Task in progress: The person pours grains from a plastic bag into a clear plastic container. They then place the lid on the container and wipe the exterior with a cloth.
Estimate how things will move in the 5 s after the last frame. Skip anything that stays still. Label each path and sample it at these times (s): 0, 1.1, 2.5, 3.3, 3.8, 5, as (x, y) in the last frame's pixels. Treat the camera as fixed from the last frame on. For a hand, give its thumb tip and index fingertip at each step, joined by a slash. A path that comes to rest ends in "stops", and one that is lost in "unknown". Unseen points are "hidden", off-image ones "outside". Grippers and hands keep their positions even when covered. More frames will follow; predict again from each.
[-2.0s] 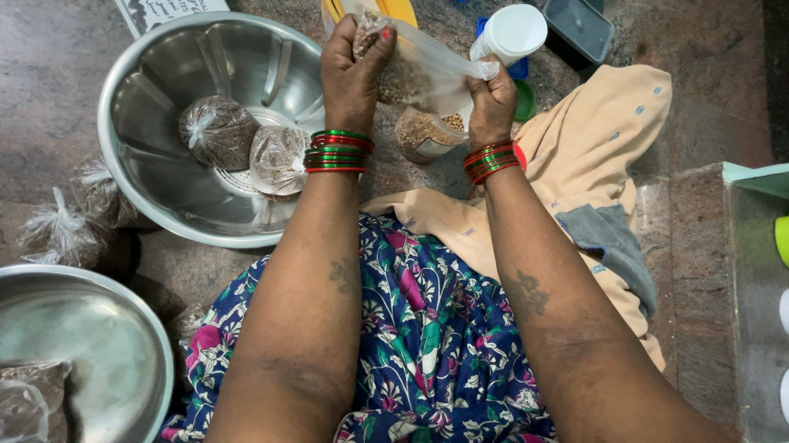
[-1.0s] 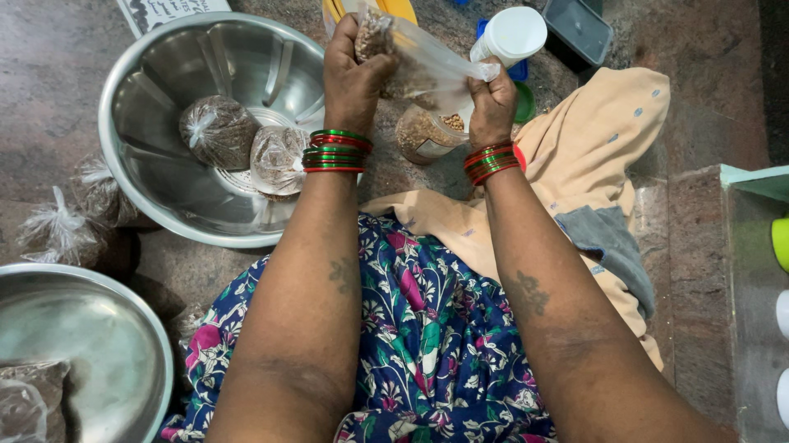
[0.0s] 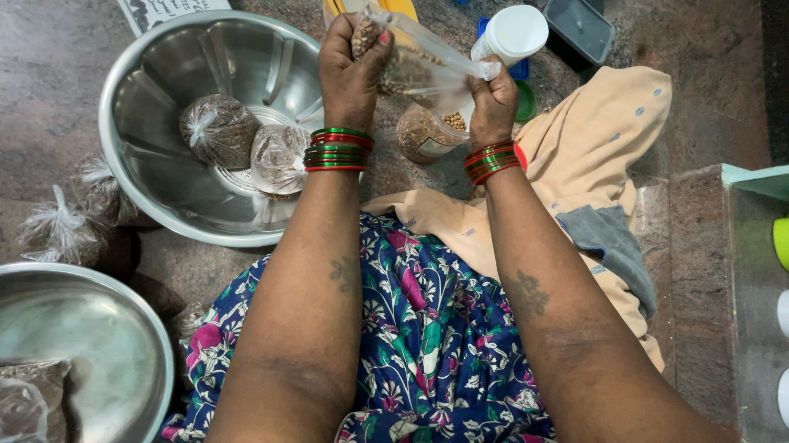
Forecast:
clear plastic grain bag: (419, 64) (419, 65) (416, 77) (414, 87) (415, 93) (421, 72)
left hand: (387, 37)/(380, 30) (384, 32)/(380, 31) (375, 42)/(376, 38) (356, 44)/(358, 62) (366, 111)/(354, 89) (375, 51)/(355, 46)

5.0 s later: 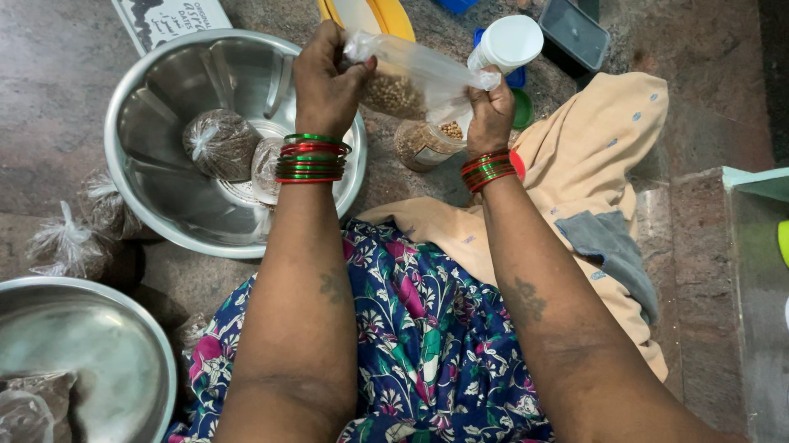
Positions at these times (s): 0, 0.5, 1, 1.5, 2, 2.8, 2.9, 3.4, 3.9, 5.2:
clear plastic grain bag: (417, 79) (422, 70) (422, 68) (422, 68) (422, 68) (426, 69) (426, 70) (426, 69) (424, 67) (441, 79)
left hand: (371, 60)/(350, 56) (385, 54)/(353, 47) (382, 51)/(351, 47) (383, 50)/(354, 49) (385, 49)/(356, 49) (389, 50)/(359, 51) (390, 50)/(359, 51) (389, 51)/(359, 49) (388, 48)/(363, 49) (405, 44)/(388, 54)
right hand: (474, 79)/(471, 75) (470, 83)/(470, 75) (470, 80)/(467, 71) (468, 81)/(466, 80) (470, 82)/(466, 76) (477, 78)/(474, 67) (477, 79)/(474, 68) (477, 81)/(474, 68) (476, 79)/(475, 67) (479, 82)/(482, 63)

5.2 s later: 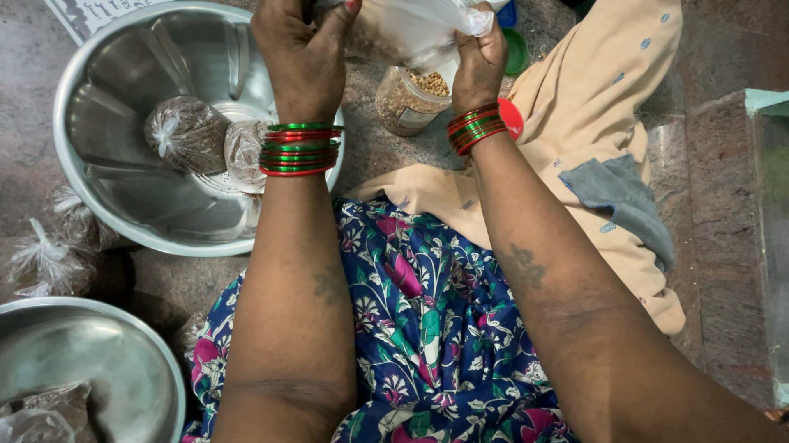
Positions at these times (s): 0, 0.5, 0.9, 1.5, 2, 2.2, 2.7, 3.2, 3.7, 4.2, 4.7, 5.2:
clear plastic grain bag: (411, 28) (410, 25) (410, 25) (411, 21) (415, 18) (414, 19) (413, 19) (411, 19) (414, 17) (408, 20) (397, 22) (393, 23)
left hand: outside/(337, 6) outside outside/(334, 6) outside/(338, 9) outside/(339, 2) outside/(333, 11) outside/(333, 15) outside/(339, 1) outside outside outside outside

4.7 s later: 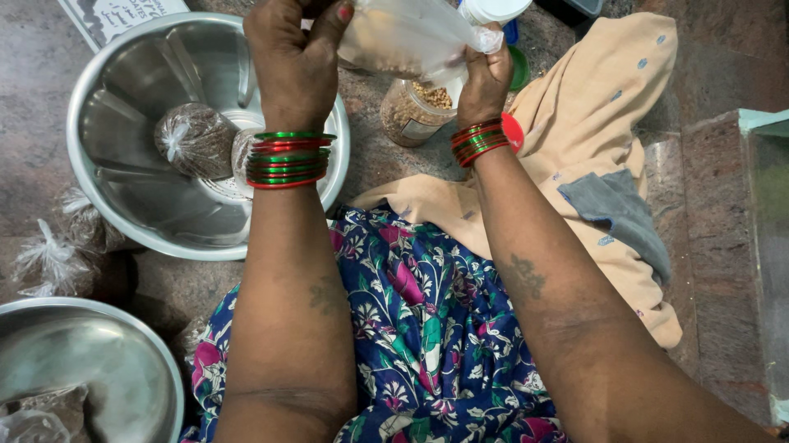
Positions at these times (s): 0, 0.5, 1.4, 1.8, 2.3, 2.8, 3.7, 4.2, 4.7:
left hand: outside outside/(340, 4) (346, 28)/(345, 11) (341, 8)/(349, 3) (349, 35)/(317, 6) (337, 39)/(327, 36) (333, 22)/(326, 19) (329, 20)/(320, 21) (341, 5)/(328, 11)

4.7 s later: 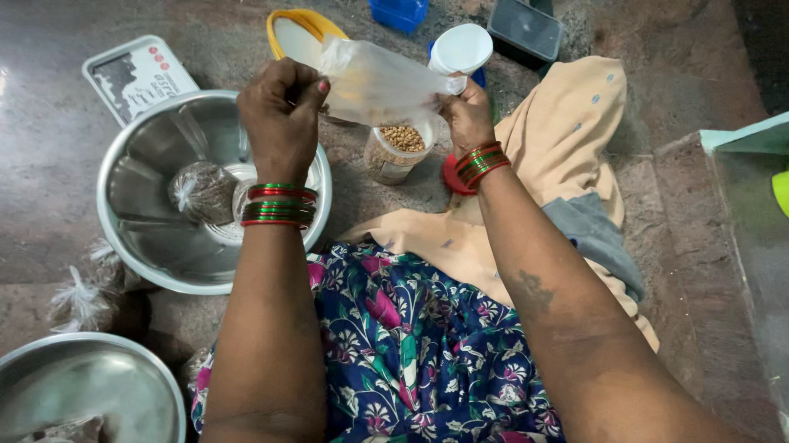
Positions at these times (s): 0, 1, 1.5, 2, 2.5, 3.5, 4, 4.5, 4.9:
clear plastic grain bag: (385, 85) (443, 96) (433, 93) (448, 87) (463, 151) outside outside hidden hidden
clear plastic jar with label: (397, 150) (397, 150) (397, 150) (397, 150) (397, 150) (397, 150) (397, 150) (404, 131) (443, 162)
red round lid: (457, 175) (457, 175) (457, 175) (457, 175) (457, 175) (464, 179) (456, 165) (456, 150) (463, 140)
left hand: (322, 80)/(311, 85) (409, 47)/(413, 48) (402, 65)/(403, 54) (401, 55)/(391, 49) (400, 93)/(393, 95) outside (166, 161)/(126, 115) (408, 162)/(388, 134) (429, 192)/(423, 136)
right hand: (440, 92)/(438, 74) (425, 135)/(444, 81) (427, 112)/(437, 92) (453, 111)/(486, 66) (459, 129)/(481, 92) (448, 182)/(458, 156) (459, 174)/(472, 153) (463, 159)/(482, 127) (445, 159)/(476, 112)

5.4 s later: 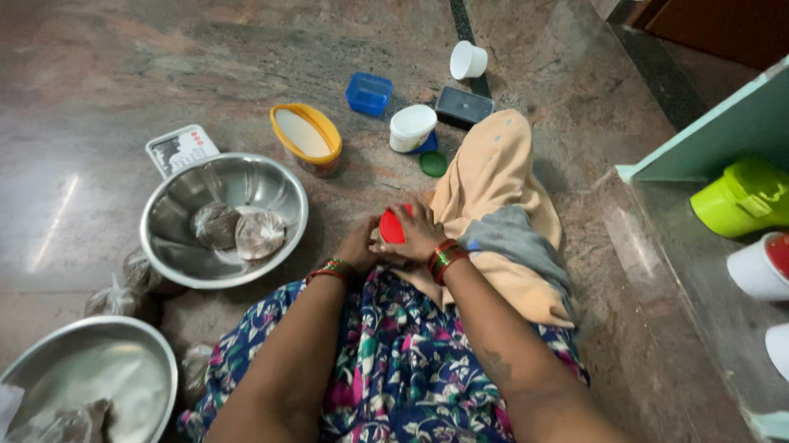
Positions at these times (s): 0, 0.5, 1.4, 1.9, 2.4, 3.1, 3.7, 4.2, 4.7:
clear plastic jar with label: (388, 240) (395, 227) (391, 194) (391, 198) (403, 226) (348, 205) (304, 208) (339, 201) (367, 155)
red round lid: (397, 224) (399, 205) (389, 168) (389, 172) (412, 195) (354, 147) (305, 139) (359, 132) (394, 80)
left hand: (391, 249)/(383, 215) (402, 254)/(377, 206) (406, 214)/(375, 169) (403, 210)/(381, 176) (394, 223)/(391, 199) (286, 219)/(345, 180) (233, 236)/(301, 180) (260, 220)/(335, 165) (301, 171)/(365, 125)
right hand: (384, 250)/(389, 202) (379, 217)/(398, 183) (371, 189)/(385, 147) (373, 190)/(383, 156) (389, 214)/(407, 171) (497, 240)/(509, 206) (512, 237)/(509, 221) (486, 258)/(483, 243) (455, 246)/(457, 232)

